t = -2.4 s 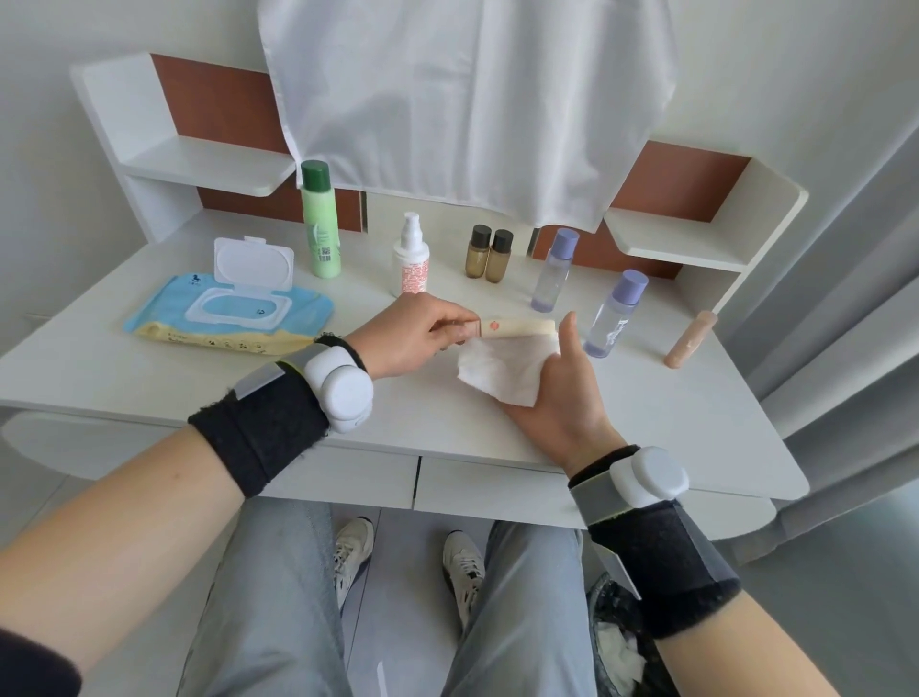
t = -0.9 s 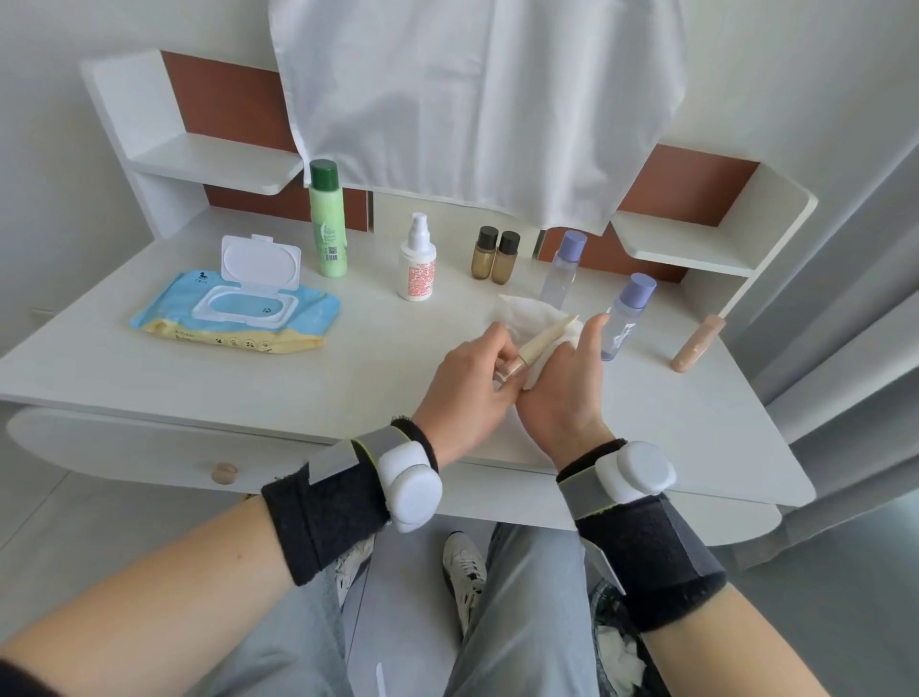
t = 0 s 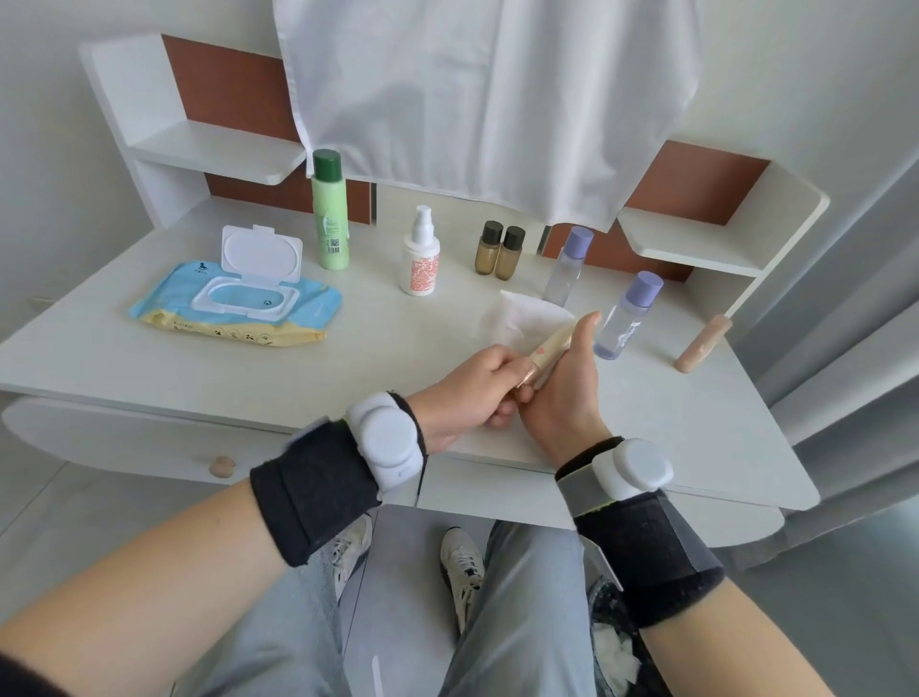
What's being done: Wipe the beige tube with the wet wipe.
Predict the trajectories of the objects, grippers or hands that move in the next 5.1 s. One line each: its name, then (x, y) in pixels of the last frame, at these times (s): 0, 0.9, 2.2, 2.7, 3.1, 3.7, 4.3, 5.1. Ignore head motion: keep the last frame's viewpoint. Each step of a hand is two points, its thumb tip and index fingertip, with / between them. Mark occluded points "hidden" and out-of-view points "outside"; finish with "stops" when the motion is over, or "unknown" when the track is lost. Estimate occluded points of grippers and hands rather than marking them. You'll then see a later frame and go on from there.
beige squeeze tube: (546, 352) (542, 341) (513, 342) (511, 320) (544, 347) (489, 332) (532, 345) (463, 335)
white wet wipe: (523, 322) (537, 321) (540, 326) (535, 346) (530, 326) (562, 336) (530, 329) (557, 344)
left hand: (530, 362)/(528, 378) (488, 368)/(510, 339) (468, 313)/(480, 358) (474, 307)/(478, 337) (519, 358)/(509, 353) (461, 337)/(453, 333) (489, 358)/(507, 343) (445, 341)/(445, 336)
right hand: (595, 313)/(526, 348) (584, 314)/(515, 328) (599, 324)/(547, 309) (584, 329)/(541, 318) (591, 333)/(534, 323) (611, 334)/(578, 319) (582, 326)/(529, 315) (602, 338)/(574, 321)

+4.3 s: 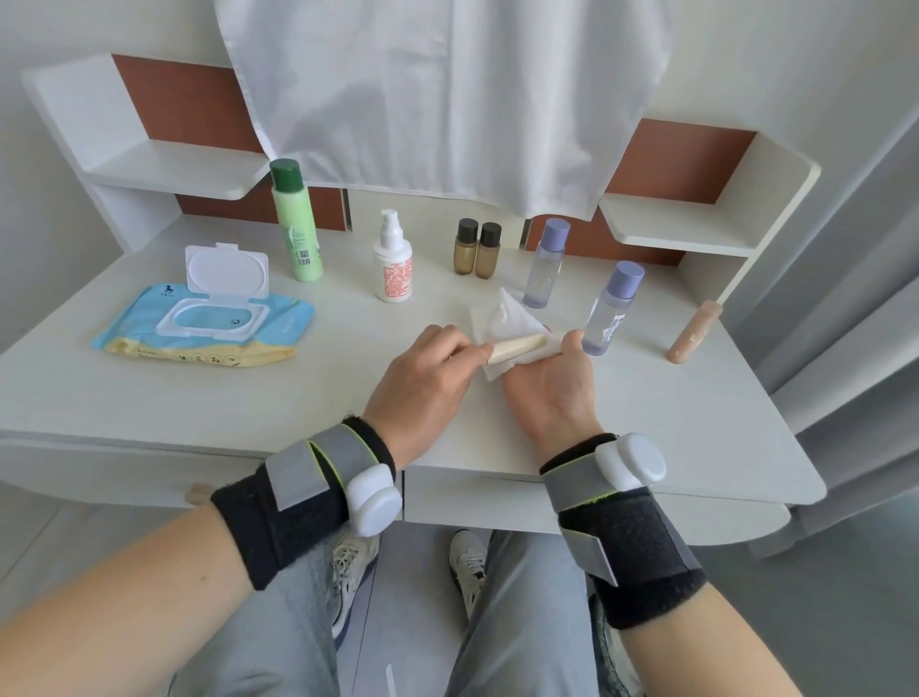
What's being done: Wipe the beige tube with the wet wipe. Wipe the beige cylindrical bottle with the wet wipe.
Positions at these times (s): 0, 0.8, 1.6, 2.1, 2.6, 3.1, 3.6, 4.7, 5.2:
beige squeeze tube: (510, 348) (440, 342) (454, 342) (454, 342) (454, 342) (454, 342) (454, 342) hidden hidden
white wet wipe: (511, 329) (539, 344) (639, 365) (677, 404) (697, 391) (697, 422) (732, 402) (640, 353) (504, 328)
beige cylindrical bottle: (694, 332) (694, 332) (694, 332) (694, 332) (694, 332) (694, 332) hidden (592, 373) (491, 356)
left hand: (464, 364)/(483, 348) (420, 349)/(420, 343) (585, 324)/(612, 366) (659, 390)/(654, 381) (658, 382)/(671, 374) (665, 375)/(696, 388) (719, 304)/(741, 291) (605, 331)/(611, 332) (486, 303)/(493, 322)
right hand: (564, 323)/(510, 314) (585, 334)/(555, 319) (694, 364)/(680, 320) (730, 398)/(683, 385) (719, 410)/(712, 395) (699, 410)/(670, 385) (743, 391)/(712, 385) (653, 346)/(631, 336) (521, 310)/(482, 312)

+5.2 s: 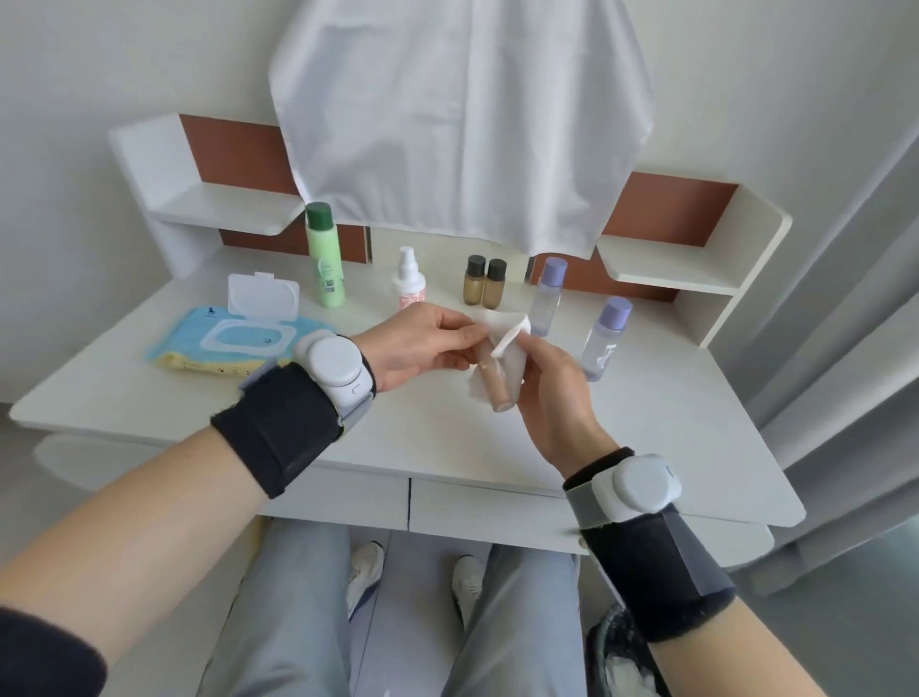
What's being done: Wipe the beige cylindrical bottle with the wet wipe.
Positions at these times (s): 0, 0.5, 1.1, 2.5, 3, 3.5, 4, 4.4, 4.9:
white wet wipe: (504, 352) (484, 344) (468, 340) (500, 351) (489, 341) (480, 349) (496, 365) stops
beige cylindrical bottle: (492, 377) (455, 368) (459, 368) (454, 364) (461, 372) (456, 370) (440, 352) stops
left hand: (489, 330)/(494, 346) (447, 323)/(447, 346) (447, 324)/(442, 338) (444, 317)/(449, 331) (459, 324)/(446, 339) (442, 322)/(434, 337) (427, 298)/(428, 331) (419, 320)/(432, 339) (423, 309)/(427, 333)
right hand: (520, 337)/(485, 337) (497, 321)/(475, 323) (474, 325)/(464, 340) (517, 341)/(502, 337) (507, 332)/(482, 329) (493, 347)/(468, 346) (517, 357)/(498, 352) (510, 362)/(493, 355) (510, 360)/(491, 356)

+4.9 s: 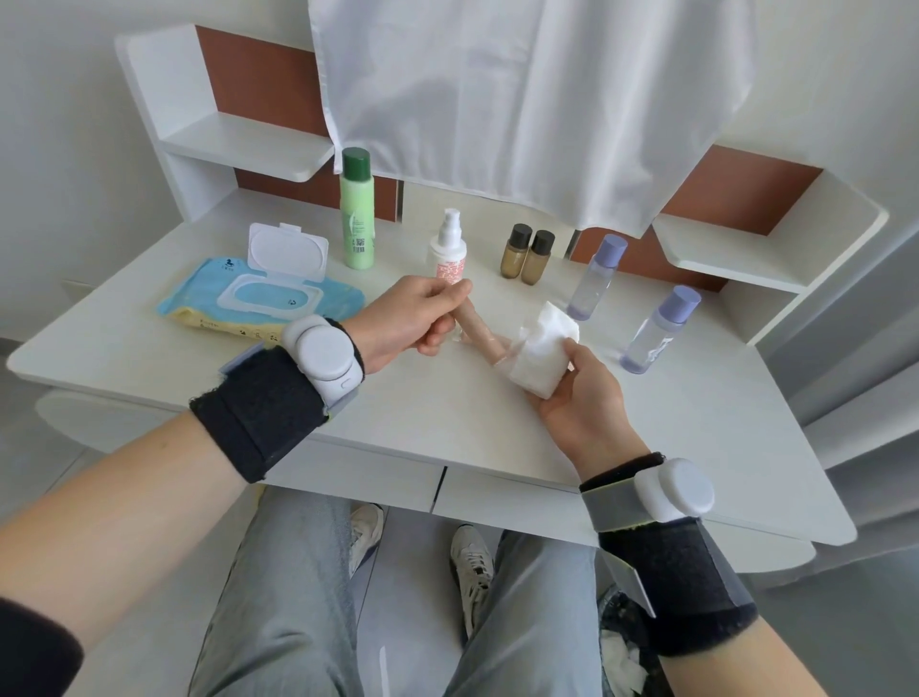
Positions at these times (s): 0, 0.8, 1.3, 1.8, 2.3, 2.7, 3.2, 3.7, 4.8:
white wet wipe: (540, 351) (528, 316) (540, 340) (557, 351) (535, 340) (530, 354) (543, 348) (502, 357) (497, 344)
beige cylindrical bottle: (478, 332) (511, 363) (495, 364) (479, 359) (463, 343) (465, 335) (489, 348) (489, 336) (482, 326)
left hand: (470, 283)/(471, 310) (497, 315)/(497, 354) (489, 312)/(488, 349) (482, 303)/(480, 333) (486, 306)/(472, 313) (488, 293)/(473, 303) (499, 299)/(487, 317) (492, 305)/(484, 329) (488, 312)/(484, 326)
right hand: (557, 346)/(534, 339) (542, 324)/(511, 320) (553, 330)/(534, 322) (575, 345)/(560, 339) (546, 348)/(530, 322) (561, 348)/(532, 349) (538, 345)/(529, 332) (511, 341)/(483, 320) (492, 332)/(499, 330)

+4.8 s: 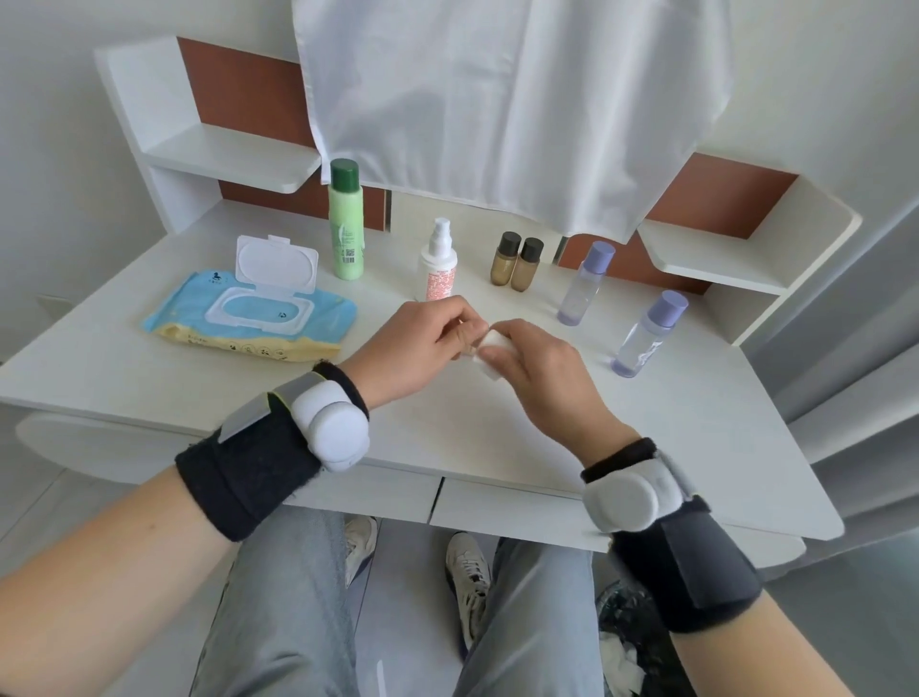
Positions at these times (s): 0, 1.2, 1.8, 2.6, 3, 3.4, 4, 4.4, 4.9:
white wet wipe: (491, 352) (505, 349) (511, 363) (512, 351) (524, 354) (572, 370) (598, 385) (604, 377) (712, 426)
beige cylindrical bottle: (475, 335) (484, 326) (484, 344) (480, 326) (473, 303) (477, 303) (546, 327) stops
left hand: (481, 321)/(478, 335) (476, 319)/(481, 327) (470, 333)/(488, 329) (463, 303)/(468, 291) (456, 293)/(458, 277) (493, 283)/(493, 272) (553, 308)/(556, 301) (561, 310)/(561, 297) (699, 415)/(705, 400)
right hand: (486, 341)/(492, 338) (505, 331)/(496, 352) (503, 331)/(481, 377) (511, 319)/(474, 357) (530, 326)/(494, 338) (581, 344)/(549, 350) (608, 359)/(589, 361) (595, 374)/(591, 357) (697, 416)/(705, 423)

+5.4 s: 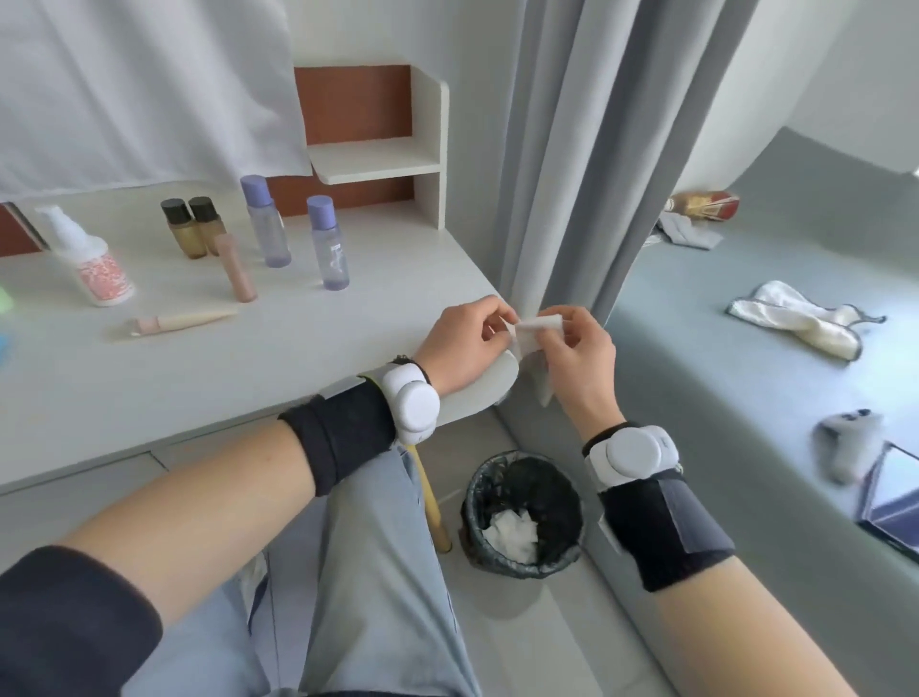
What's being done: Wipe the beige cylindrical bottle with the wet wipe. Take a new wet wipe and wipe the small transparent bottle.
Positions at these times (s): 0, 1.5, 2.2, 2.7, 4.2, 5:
left hand: (506, 333)/(515, 327) outside outside outside outside outside
right hand: (550, 334)/(541, 320) (10, 343)/outside outside outside outside outside

